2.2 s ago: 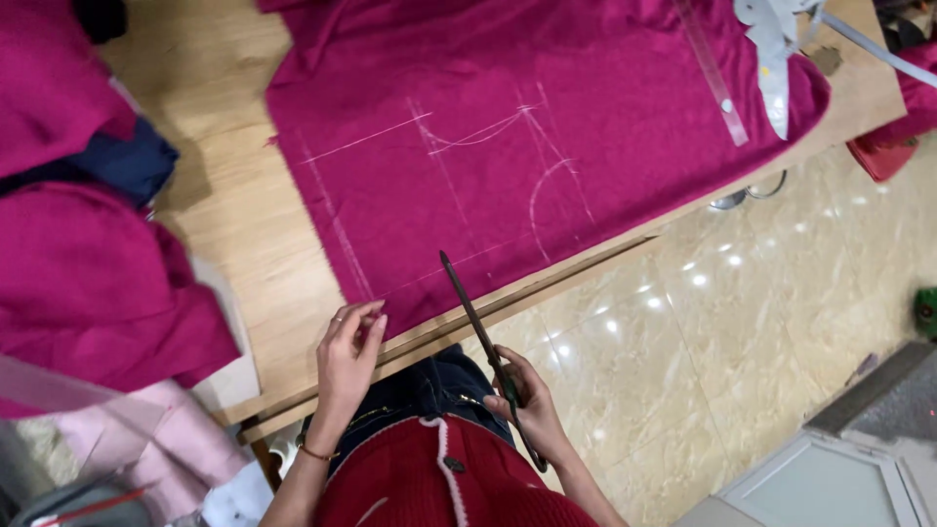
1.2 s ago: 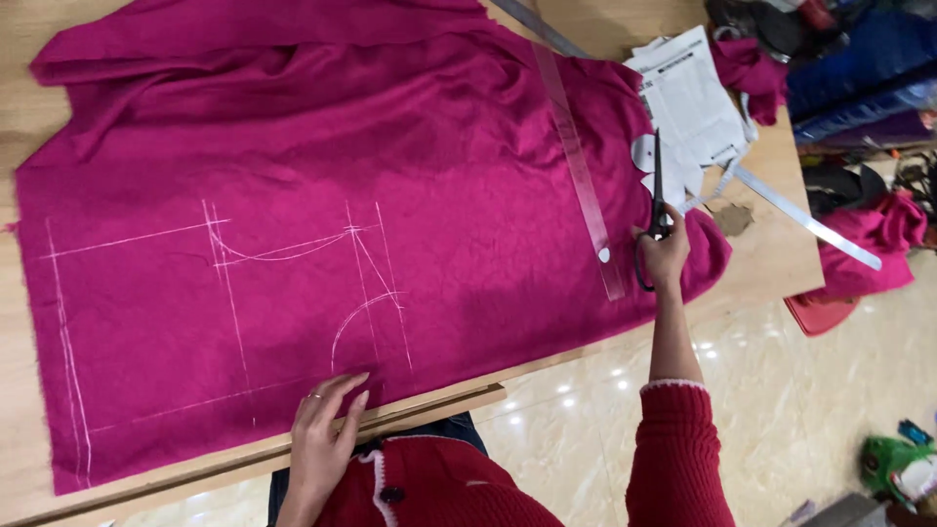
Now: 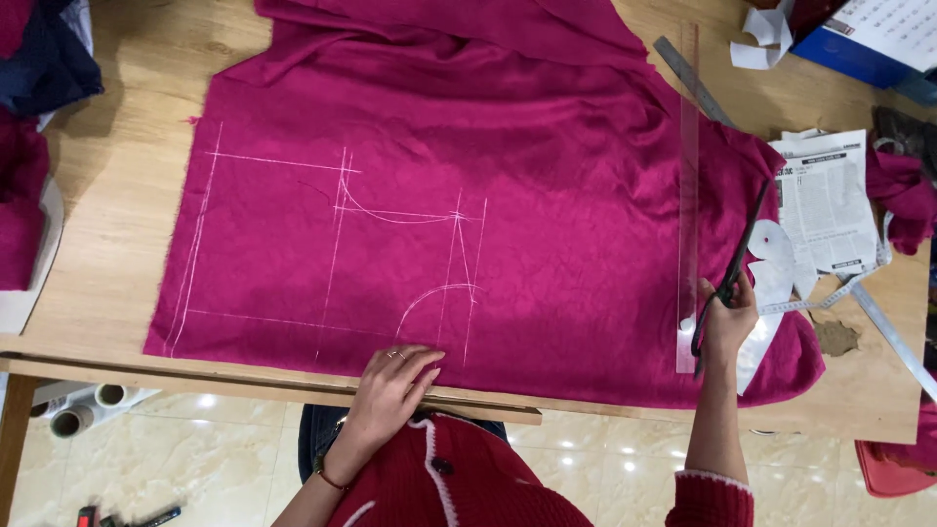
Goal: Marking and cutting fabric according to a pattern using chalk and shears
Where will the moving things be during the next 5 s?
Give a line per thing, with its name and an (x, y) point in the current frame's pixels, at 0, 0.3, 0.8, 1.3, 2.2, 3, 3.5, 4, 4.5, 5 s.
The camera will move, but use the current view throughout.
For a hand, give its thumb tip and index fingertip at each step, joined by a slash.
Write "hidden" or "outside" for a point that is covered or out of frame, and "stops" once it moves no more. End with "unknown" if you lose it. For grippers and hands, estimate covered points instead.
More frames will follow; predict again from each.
black tailor's shears: (731, 275) (674, 263) (369, 400) (96, 520) (110, 446) (122, 430) (123, 431) (132, 393) (148, 369) (158, 349)
chalk-marked magenta fabric: (468, 205) (468, 205) (468, 205) (468, 205) (455, 263) (458, 273) (456, 270) (461, 269) (465, 256) (466, 250)
left hand: (434, 372)/(441, 354) (397, 368)/(398, 353) (116, 342)/(108, 329) (106, 337)/(121, 327) (127, 341)/(126, 343) (148, 342)/(158, 349) stops
right hand: (703, 279)/(733, 265) (654, 282)/(667, 266) (364, 441)/(376, 407) outside/(143, 474) (73, 483)/(140, 431) (89, 459)/(145, 420) (96, 456)/(140, 418) (102, 415)/(149, 387) (118, 386)/(165, 370) (128, 361)/(173, 352)

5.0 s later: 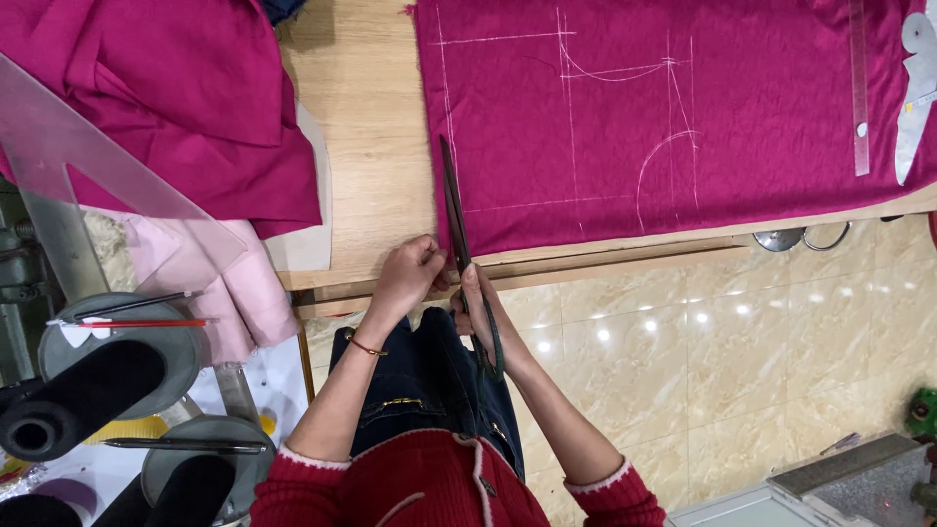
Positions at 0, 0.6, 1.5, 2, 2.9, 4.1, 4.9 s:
black tailor's shears: (464, 258) (460, 232) (455, 194) (453, 171) (452, 148) (716, 365) (713, 347)
chalk-marked magenta fabric: (659, 110) (661, 98) (665, 89) (668, 91) (666, 87) (636, 104) (636, 104)
left hand: (443, 254)/(445, 263) (439, 255)/(445, 264) (436, 255)/(443, 263) (439, 257)/(444, 264) (440, 258)/(442, 259) (633, 285)/(637, 262) (632, 282)/(650, 249)
right hand: (467, 267)/(458, 263) (461, 235)/(449, 241) (455, 189)/(437, 207) (451, 168)/(435, 191) (447, 142)/(436, 168) (747, 379)/(681, 347) (737, 360)/(676, 340)

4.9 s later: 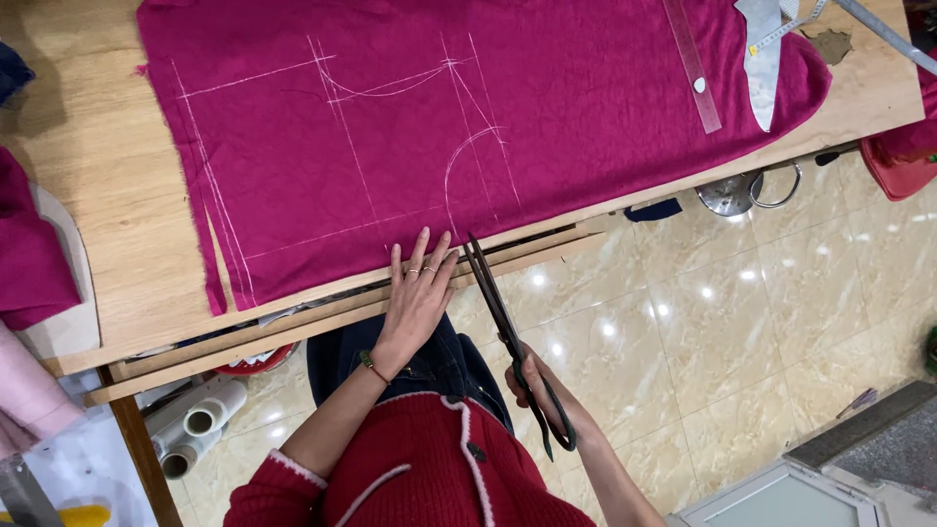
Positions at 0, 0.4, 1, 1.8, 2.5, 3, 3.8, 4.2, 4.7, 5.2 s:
black tailor's shears: (515, 346) (507, 331) (495, 318) (485, 309) (475, 300) (462, 286) (437, 267) (420, 255) (411, 243) (401, 229)
chalk-marked magenta fabric: (454, 102) (454, 102) (454, 102) (454, 102) (454, 102) (454, 102) (424, 106) (409, 103) (407, 94) (409, 86)
left hand: (453, 287)/(457, 250) (448, 287)/(457, 248) (447, 287)/(456, 248) (445, 287)/(457, 244) (445, 290)/(452, 240) (436, 279)/(437, 224) (401, 240)/(403, 193) (382, 223)/(387, 183) (363, 197)/(376, 167) (339, 160)/(362, 147)
right hand: (524, 357)/(490, 343) (513, 340)/(488, 333) (498, 327)/(480, 324) (486, 317)/(469, 322) (476, 305)/(459, 314) (460, 291)/(445, 300) (434, 269)/(412, 281) (419, 255)/(393, 270) (405, 242)/(384, 258) (394, 224)/(373, 239)

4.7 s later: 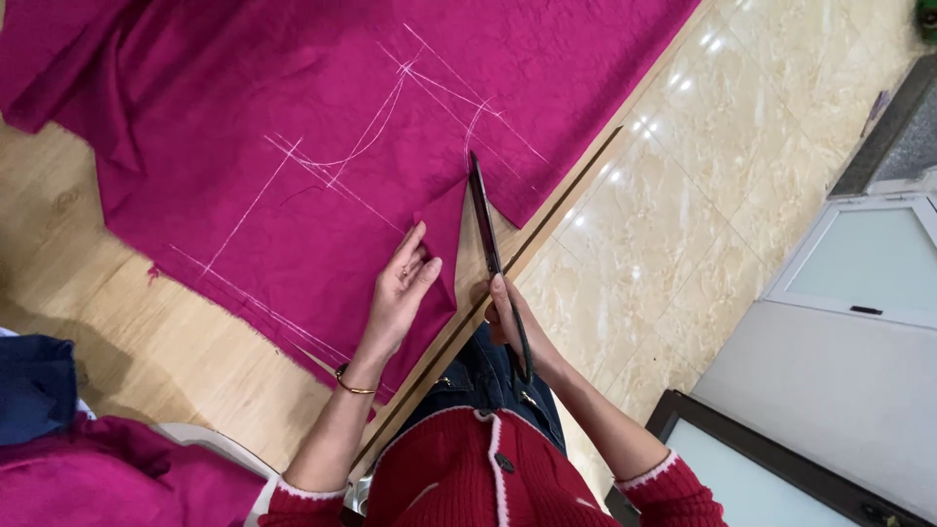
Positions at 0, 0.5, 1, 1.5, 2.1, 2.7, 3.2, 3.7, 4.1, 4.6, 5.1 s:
black tailor's shears: (495, 269) (477, 262) (461, 252) (449, 236) (444, 223) (439, 210) (441, 207) (443, 207) (447, 211) (517, 221) (583, 160)
chalk-marked magenta fabric: (373, 117) (366, 106) (364, 95) (364, 88) (364, 88) (366, 85) (363, 85) (363, 86) (366, 87) (365, 93) (401, 53)
left hand: (437, 262)/(422, 224) (393, 243)/(395, 212) (365, 234)/(384, 207) (345, 226)/(375, 200) (335, 223)/(370, 199) (327, 218)/(362, 195) (324, 218)/(360, 194) (324, 218)/(361, 194) (326, 221)/(360, 195) (400, 256)/(407, 216) (476, 153)/(467, 130)
right hand: (495, 274)/(477, 295) (474, 265)/(455, 283) (459, 252)/(436, 271) (446, 236)/(421, 259) (441, 216)/(415, 241) (440, 199)/(409, 225) (442, 196)/(411, 220) (444, 196)/(414, 219) (450, 198)/(418, 223) (522, 212)/(498, 244) (589, 160)/(579, 189)

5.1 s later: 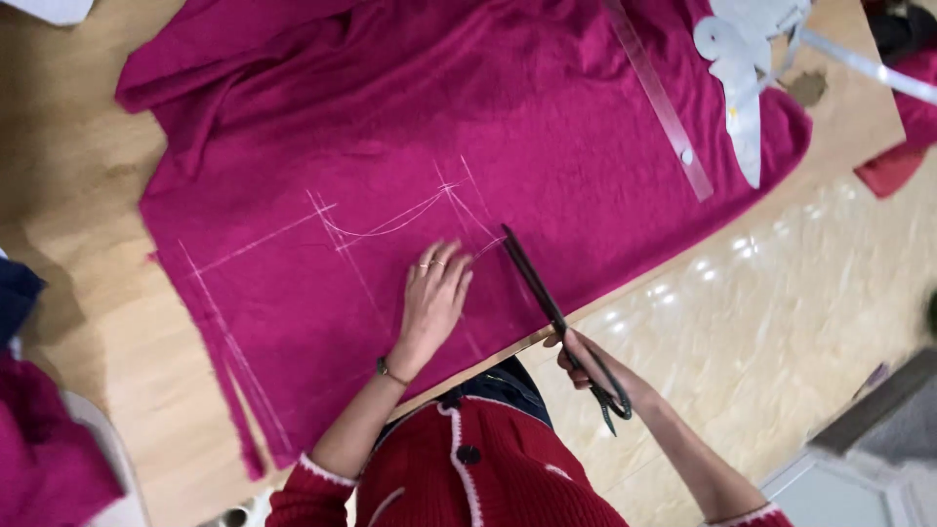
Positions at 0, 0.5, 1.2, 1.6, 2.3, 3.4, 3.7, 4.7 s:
black tailor's shears: (561, 325) (574, 299) (572, 289) (560, 271) (541, 259) (529, 248) (526, 250) (559, 190)
left hand: (471, 279)/(473, 257) (485, 262)/(469, 223) (489, 260)/(469, 219) (486, 259)/(470, 220) (486, 257)/(469, 218) (486, 258)/(469, 215) (488, 257)/(469, 215) (520, 216)/(475, 186)
right hand: (564, 328)/(550, 347) (580, 309)/(570, 328) (577, 298)/(568, 322) (559, 275)/(562, 301) (543, 267)/(545, 290) (529, 250)/(524, 272) (528, 253)/(523, 274) (565, 194)/(565, 213)

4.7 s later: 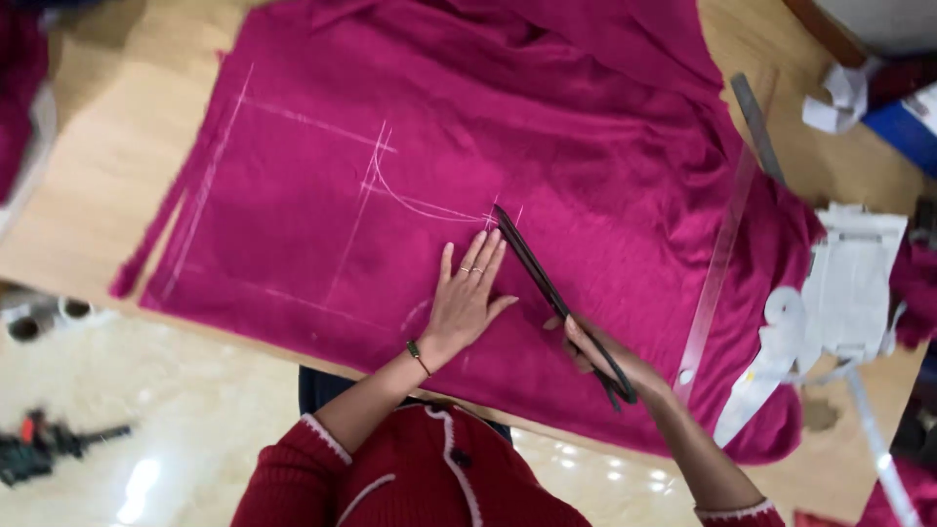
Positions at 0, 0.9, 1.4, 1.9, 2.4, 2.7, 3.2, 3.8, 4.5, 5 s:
black tailor's shears: (564, 310) (609, 227) (609, 221) (594, 223) (585, 221) (572, 223) (552, 230) (530, 236) (509, 253) (494, 263)
right hand: (564, 318)/(552, 331) (619, 235)/(599, 242) (615, 232)/(597, 230) (601, 236)/(594, 242) (588, 239)/(593, 241) (573, 238)/(585, 242) (552, 245)/(564, 249) (528, 248)/(548, 256) (506, 262)/(524, 277) (486, 275)/(494, 285)

